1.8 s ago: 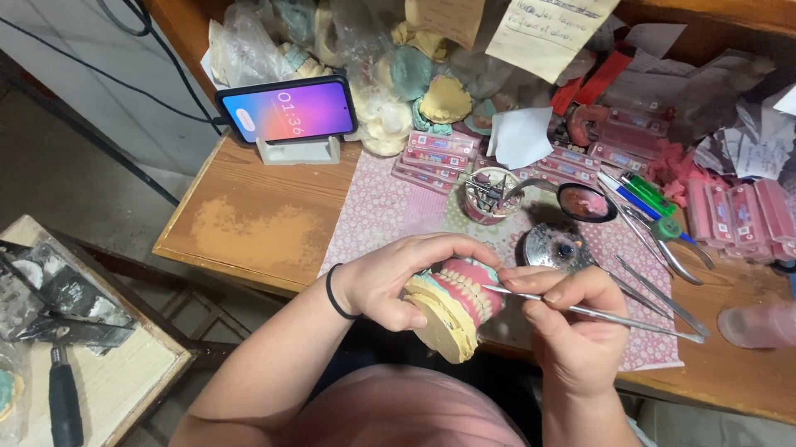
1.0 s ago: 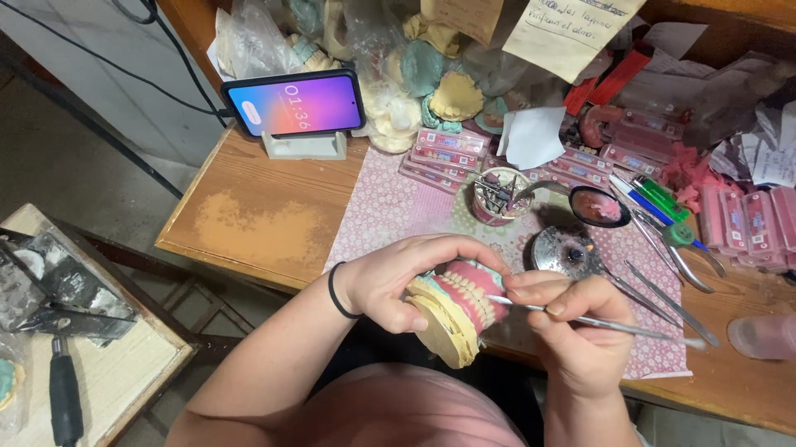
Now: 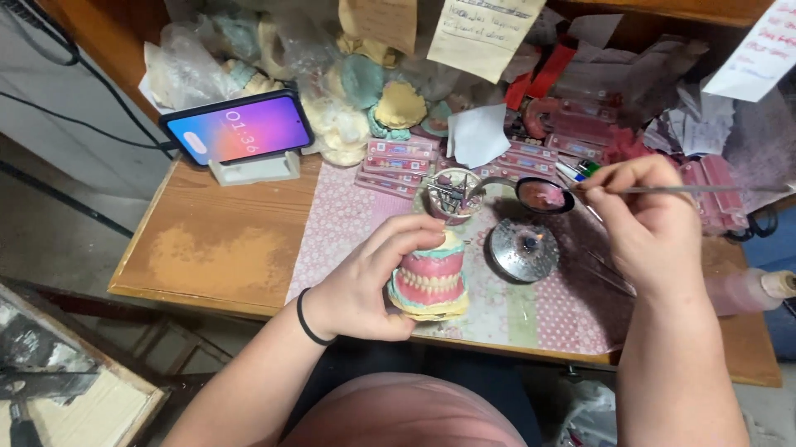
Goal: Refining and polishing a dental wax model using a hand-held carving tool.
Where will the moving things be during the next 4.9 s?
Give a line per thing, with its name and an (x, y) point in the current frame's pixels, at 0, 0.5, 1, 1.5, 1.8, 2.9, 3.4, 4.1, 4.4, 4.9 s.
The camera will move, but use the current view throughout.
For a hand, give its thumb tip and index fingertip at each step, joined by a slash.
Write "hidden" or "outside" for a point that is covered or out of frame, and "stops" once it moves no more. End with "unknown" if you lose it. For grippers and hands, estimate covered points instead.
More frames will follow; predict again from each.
dental wax model on plaster casts: (430, 278) (429, 276) (428, 278) (427, 278) (427, 278) (406, 273) (396, 277) (397, 279) stops
metal wax carving tool: (682, 189) (674, 180) (681, 187) (680, 192) (679, 194) (657, 296) (524, 297) (515, 303) (519, 294) (518, 270)
left hand: (416, 314)/(439, 239) (411, 312)/(441, 237) (412, 318)/(441, 241) (413, 319)/(440, 241) (414, 319)/(440, 240) (401, 313)/(409, 236) (380, 315)/(398, 235) stops
right hand: (596, 188)/(613, 190) (601, 185)/(619, 186) (606, 181)/(627, 189) (606, 183)/(630, 190) (604, 184)/(632, 192) (613, 254)/(607, 246) (460, 285)/(470, 279) (443, 282)/(453, 285) (446, 281)/(456, 285) (443, 272)/(450, 274)

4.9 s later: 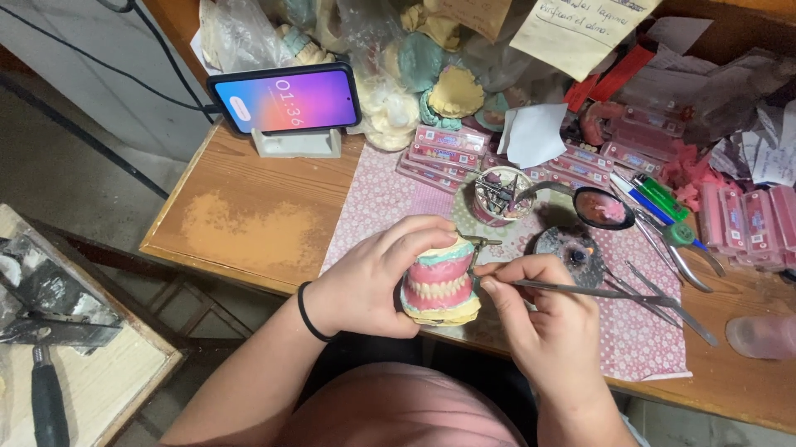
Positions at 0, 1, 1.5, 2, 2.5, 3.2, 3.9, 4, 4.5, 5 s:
metal wax carving tool: (576, 289) (576, 295) (550, 339) (559, 316) (560, 325) (555, 329) (529, 356) (530, 353) (537, 352) (524, 366)
right hand: (491, 280)/(498, 282) (495, 284)/(515, 286) (483, 300)/(507, 311) (498, 295)/(520, 300) (493, 300)/(515, 307) (492, 306)/(514, 312) (476, 315)/(499, 329) (478, 316)/(502, 331) (482, 320)/(506, 333) (469, 321)/(495, 336)

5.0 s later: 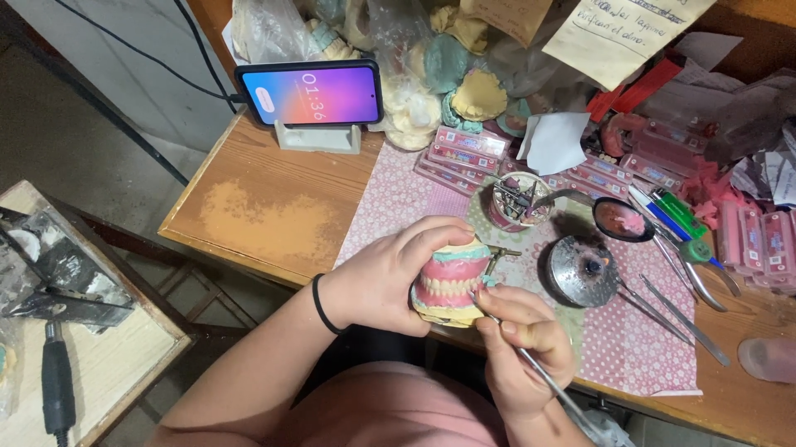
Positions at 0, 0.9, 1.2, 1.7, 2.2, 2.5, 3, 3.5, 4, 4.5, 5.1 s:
dental wax model on plaster casts: (451, 283) (453, 284) (452, 284) (452, 285) (452, 285) (452, 284) (452, 283) (455, 284) (473, 283) (478, 289) (479, 292)
metal wax carving tool: (537, 369) (547, 364) (530, 364) (525, 374) (519, 370) (502, 381) (527, 370) (539, 364) (584, 360) (609, 363) (595, 362)
left hand: (435, 326)/(467, 238) (435, 328)/(468, 237) (432, 325)/(468, 238) (431, 323)/(468, 238) (435, 323)/(468, 237) (433, 324)/(468, 238) (434, 325)/(470, 238) (432, 325)/(470, 239) (445, 319)/(491, 236) (448, 320)/(498, 242) (451, 315)/(503, 252)
right hand: (483, 321)/(509, 338) (490, 329)/(517, 339) (483, 328)/(509, 342) (478, 333)/(502, 345) (473, 333)/(500, 346) (463, 334)/(489, 351) (479, 331)/(503, 344) (485, 332)/(509, 342) (524, 317)/(548, 331) (541, 316)/(564, 330) (523, 314)/(548, 327)

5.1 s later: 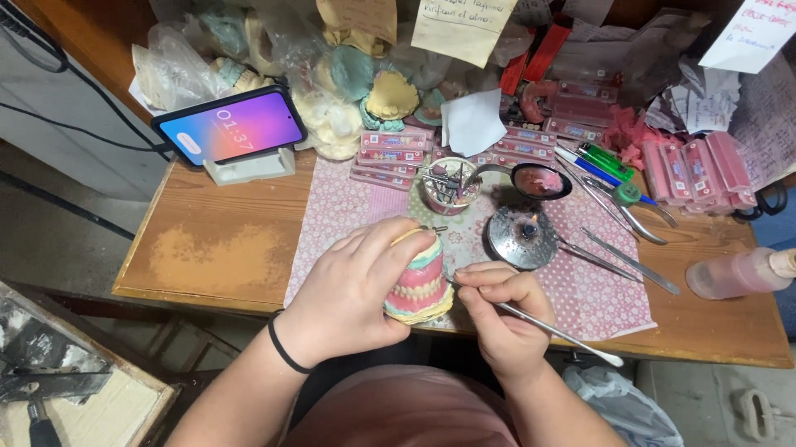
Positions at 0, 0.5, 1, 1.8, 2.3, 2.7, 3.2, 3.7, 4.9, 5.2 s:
dental wax model on plaster casts: (417, 282) (420, 281) (422, 282) (410, 269) (391, 239) (390, 239) (393, 243) (411, 254) (403, 257) (404, 258)
metal wax carving tool: (535, 322) (534, 326) (528, 337) (555, 307) (537, 298) (530, 294) (636, 283) (660, 140) (534, 285) (532, 288)
left hand: (400, 309)/(425, 239) (402, 313)/(429, 237) (404, 313)/(432, 238) (403, 312)/(416, 228) (397, 276)/(379, 199) (396, 277)/(378, 200) (400, 283)/(385, 204) (424, 292)/(410, 216) (416, 306)/(404, 210) (418, 306)/(406, 209)
right hand: (466, 293)/(487, 299) (470, 290)/(487, 301) (463, 292)/(480, 305) (493, 281)/(506, 287) (480, 292)/(497, 296) (475, 290)/(487, 297) (566, 256)/(590, 264) (577, 165)/(603, 156) (476, 274)/(499, 271) (469, 275)/(488, 276)

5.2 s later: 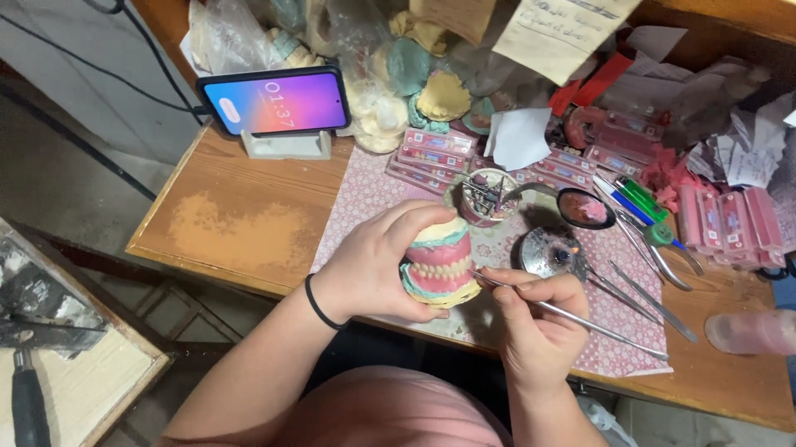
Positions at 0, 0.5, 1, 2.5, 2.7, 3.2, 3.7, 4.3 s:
dental wax model on plaster casts: (439, 263) (443, 266) (446, 262) (460, 260) (463, 255) (468, 255) stops
metal wax carving tool: (570, 315) (569, 303) (566, 311) (578, 311) (576, 321) (572, 340) (575, 340) (548, 353)
left hand: (444, 314)/(451, 214) (443, 314)/(457, 217) (450, 307)/(460, 213) (462, 308)/(475, 217) stops
right hand: (503, 291)/(523, 295) (509, 289)/(528, 289) (507, 290)/(529, 291) (518, 296)/(542, 296) (520, 295)/(543, 298) (511, 292)/(536, 307) (510, 294)/(537, 307) (497, 297)/(521, 317)

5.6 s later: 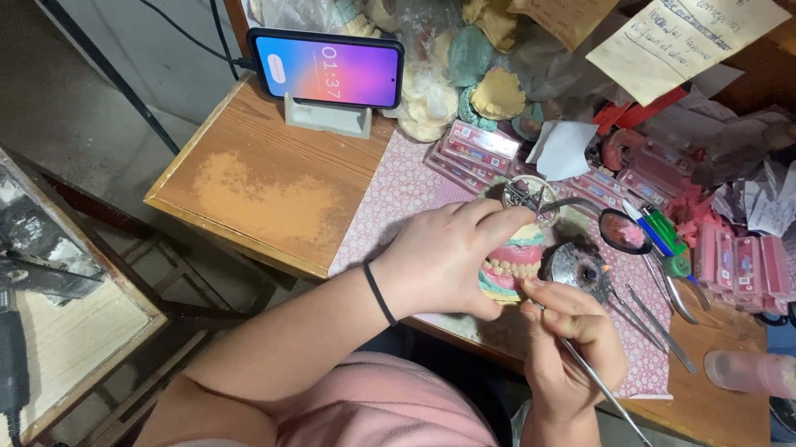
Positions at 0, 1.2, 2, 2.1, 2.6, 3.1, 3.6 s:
metal wax carving tool: (585, 368) (541, 373) (548, 370) (545, 370) (530, 375) (536, 372) (582, 365)
left hand: (492, 308)/(526, 217) (508, 313)/(525, 219) (511, 319)/(525, 222) (510, 316)/(524, 222) (500, 301)/(527, 222) (506, 313)/(526, 222) (512, 322)/(524, 222)
right hand: (527, 308)/(543, 325) (508, 310)/(521, 328) (505, 312)/(527, 339) (502, 311)/(523, 337) (493, 303)/(509, 328) (494, 307)/(511, 331) (526, 308)/(551, 329)

